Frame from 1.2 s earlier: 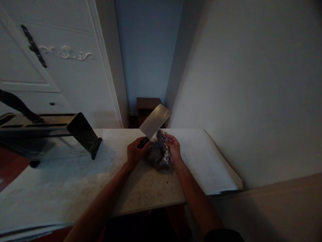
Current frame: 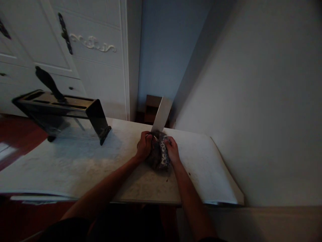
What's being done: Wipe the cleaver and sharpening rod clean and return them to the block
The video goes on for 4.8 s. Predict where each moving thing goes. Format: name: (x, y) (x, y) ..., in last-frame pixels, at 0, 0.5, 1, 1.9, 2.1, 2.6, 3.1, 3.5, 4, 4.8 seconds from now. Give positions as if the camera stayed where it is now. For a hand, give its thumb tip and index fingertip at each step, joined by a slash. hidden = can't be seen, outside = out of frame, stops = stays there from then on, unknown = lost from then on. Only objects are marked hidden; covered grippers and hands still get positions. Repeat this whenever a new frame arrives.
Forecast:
steel cleaver with black handle: hidden (163, 124) (167, 126) (157, 121) (161, 123) (170, 128) (168, 125) (173, 129) (176, 128) (180, 133)
right hand: (165, 139)/(163, 140) (160, 140)/(160, 137) (163, 141)/(165, 137) (173, 138)/(174, 136) (164, 141)/(166, 135) (161, 144)/(160, 140) (166, 141)/(166, 139) (166, 140)/(166, 140) (170, 138)/(170, 140) (169, 139)/(170, 140)

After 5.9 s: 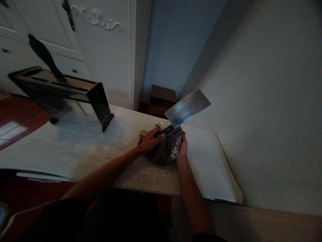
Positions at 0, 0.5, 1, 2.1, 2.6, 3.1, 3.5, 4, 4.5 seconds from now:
steel cleaver with black handle: (182, 112) (178, 115) (182, 119) (187, 119) (191, 122) (191, 126) (188, 126) (187, 129) (187, 131)
gray patterned cloth: (165, 148) (161, 152) (160, 153) (161, 152) (159, 152) (160, 151) (159, 154) (158, 156) (160, 152)
left hand: (165, 136)/(163, 136) (166, 139)/(166, 137) (169, 141)/(167, 139) (168, 145)/(166, 143) (166, 144)/(164, 142) (166, 145)/(163, 138) (165, 145)/(161, 136) (163, 145)/(162, 133) (158, 140)/(159, 132)
right hand: (184, 130)/(169, 131) (168, 137)/(166, 134) (170, 133)/(166, 131) (185, 130)/(176, 140) (178, 132)/(173, 137) (176, 132)/(171, 135) (171, 135)/(170, 133) (172, 138)/(170, 135) (169, 142)/(170, 137)

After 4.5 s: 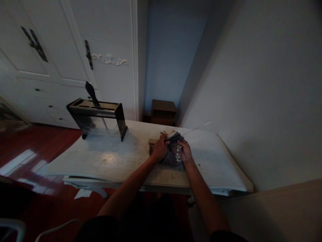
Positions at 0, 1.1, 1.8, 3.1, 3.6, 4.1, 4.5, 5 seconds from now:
steel cleaver with black handle: (190, 131) (184, 127) (173, 122) (90, 137) (42, 73) (67, 68) (81, 78) (86, 80)
left hand: (168, 142)/(167, 135) (168, 143)/(169, 134) (163, 136)/(163, 131) (96, 83)/(101, 96) outside/(24, 0) outside/(63, 8) (78, 19)/(84, 30) (86, 20)/(94, 33)
right hand: (177, 141)/(177, 138) (177, 138)/(174, 138) (185, 139)/(180, 137) (181, 143)/(179, 141) (182, 145)/(183, 141) unknown

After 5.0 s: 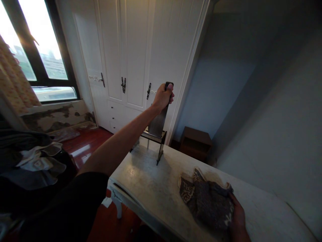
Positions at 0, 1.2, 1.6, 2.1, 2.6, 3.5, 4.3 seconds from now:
steel cleaver with black handle: (159, 117) (158, 119) (158, 128) (155, 139) (155, 142) stops
sharpening rod with black handle: (150, 121) (150, 121) (150, 121) (150, 121) (150, 121) (150, 121) (147, 128)
left hand: (171, 84)/(172, 89) (167, 91)/(168, 96) (164, 104)/(165, 108) (163, 116)/(163, 119) (162, 121)/(163, 124) (158, 122)/(158, 122) (153, 125)/(150, 122)

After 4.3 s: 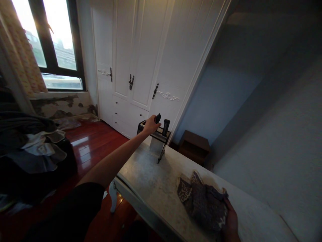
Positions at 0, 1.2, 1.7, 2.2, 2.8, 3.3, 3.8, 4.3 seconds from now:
sharpening rod with black handle: (154, 126) (166, 103) (230, 89) outside (221, 190) (230, 199) (230, 203) (231, 204)
gray patterned cloth: hidden (202, 201) (200, 200) (202, 200) (206, 200) (209, 203) (204, 203) (206, 207)
left hand: (160, 124)/(157, 120) (172, 90)/(167, 86) (217, 90)/(217, 80) (283, 178)/(276, 164) (202, 178)/(198, 176) (215, 199)/(208, 191) (212, 198)/(205, 193) (213, 194)/(205, 195)

